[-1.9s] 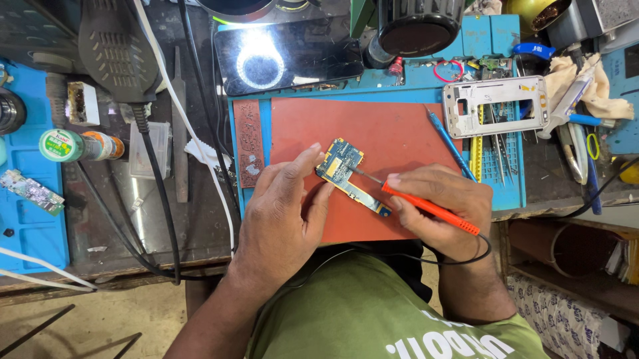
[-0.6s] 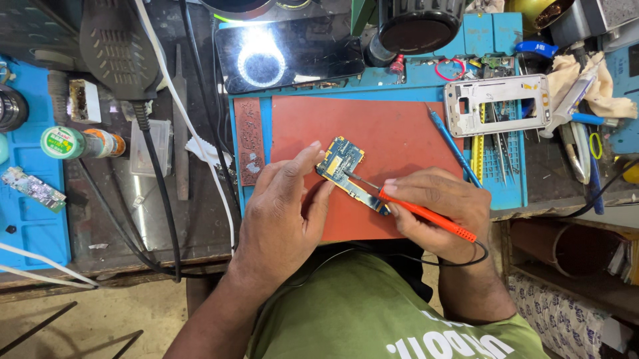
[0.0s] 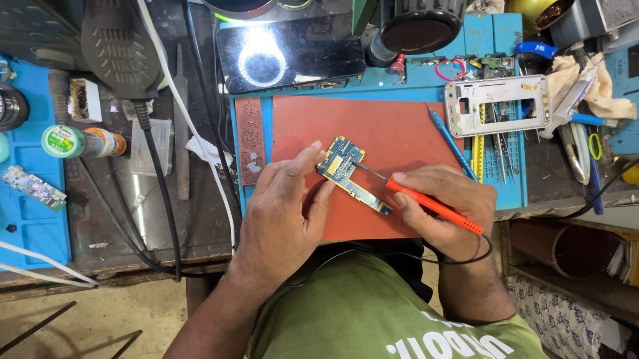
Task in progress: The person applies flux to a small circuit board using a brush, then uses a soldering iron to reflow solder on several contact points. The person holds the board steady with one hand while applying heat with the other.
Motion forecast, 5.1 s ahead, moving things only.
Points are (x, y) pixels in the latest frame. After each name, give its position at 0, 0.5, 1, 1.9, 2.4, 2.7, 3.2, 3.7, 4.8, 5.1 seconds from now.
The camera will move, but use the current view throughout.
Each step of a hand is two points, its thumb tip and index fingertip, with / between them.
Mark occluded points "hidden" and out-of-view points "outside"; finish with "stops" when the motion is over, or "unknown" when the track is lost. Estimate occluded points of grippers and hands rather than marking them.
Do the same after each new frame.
orange-handled soldering iron: (419, 197) (414, 203) (408, 210) (406, 211) (402, 215) (405, 213) (407, 210) (410, 206) (417, 196) (413, 199)
right hand: (396, 196)/(399, 177) (393, 200)/(395, 180) (391, 204)/(391, 184) (386, 209)/(385, 187) (385, 212)/(384, 191) (386, 207)/(386, 187) (388, 206)/(389, 187) (391, 206)/(391, 184) (395, 197)/(397, 177) (394, 197)/(396, 175)

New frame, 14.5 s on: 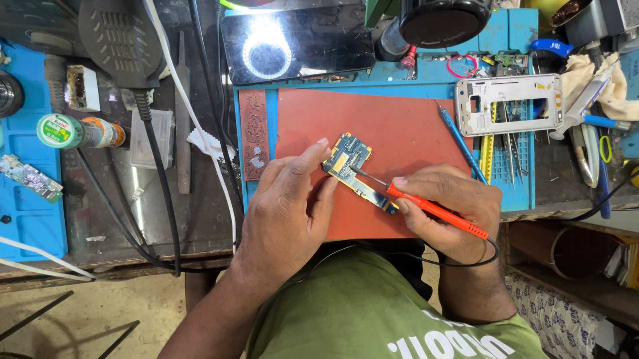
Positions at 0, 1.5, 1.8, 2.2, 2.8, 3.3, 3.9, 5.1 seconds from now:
orange-handled soldering iron: (421, 203) (411, 217) (411, 217) (414, 218) (443, 213) (427, 225) (403, 227) (400, 216)
blue L-shaped circuit board: (350, 168) (346, 174) (346, 174) (347, 174) (351, 178) (343, 173) (333, 170) (331, 164)
left hand: (333, 184)/(323, 140) (330, 188)/(319, 147) (330, 188)/(319, 147) (331, 187)/(321, 147) (330, 191)/(320, 150) (334, 198)/(311, 138) (329, 197)/(304, 139) (328, 195)/(301, 136)
right hand: (400, 199)/(402, 179) (392, 213)/(393, 193) (393, 214)/(393, 193) (393, 214)/(394, 195) (425, 206)/(427, 191) (405, 213)/(408, 195) (382, 216)/(383, 198) (376, 207)/(380, 189)

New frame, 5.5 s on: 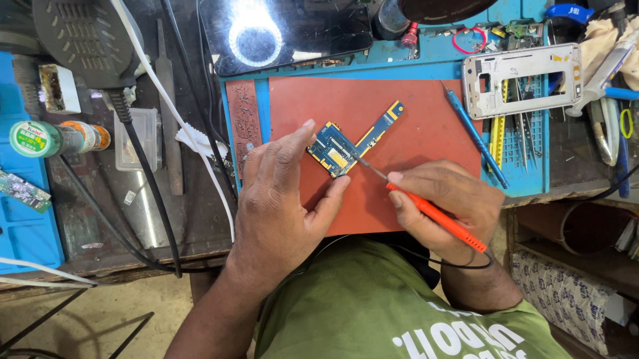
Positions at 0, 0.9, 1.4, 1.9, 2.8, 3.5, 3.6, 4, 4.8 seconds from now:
orange-handled soldering iron: (419, 202) (415, 204) (417, 199) (413, 201) (409, 198) stops
right hand: (393, 193)/(397, 175) (392, 194)/(394, 173) (391, 191)/(394, 170) (389, 192)/(392, 170) (386, 190)/(388, 168) stops

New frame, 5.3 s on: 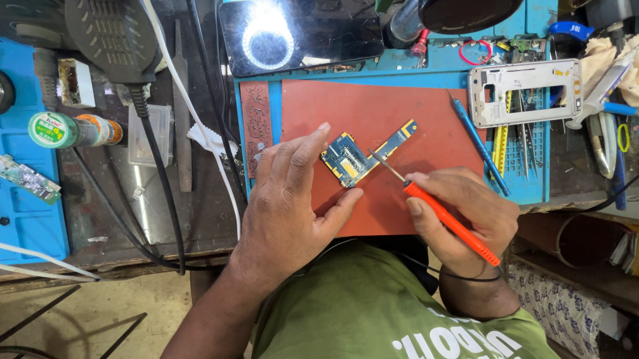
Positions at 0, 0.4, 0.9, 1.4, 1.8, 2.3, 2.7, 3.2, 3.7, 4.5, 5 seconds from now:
orange-handled soldering iron: (436, 208) (406, 206) (405, 205) (404, 207) (402, 207) (401, 205) (398, 204) (398, 201) (391, 203) (390, 203) (413, 199)
right hand: (410, 196)/(421, 173) (382, 196)/(387, 173) (380, 197)/(385, 176) (381, 198)/(386, 175) (381, 199)/(384, 174) (379, 200)/(383, 175) (376, 201)/(380, 175) (375, 196)/(379, 172) (372, 197)/(376, 172) (371, 196)/(375, 169) (387, 190)/(396, 167)

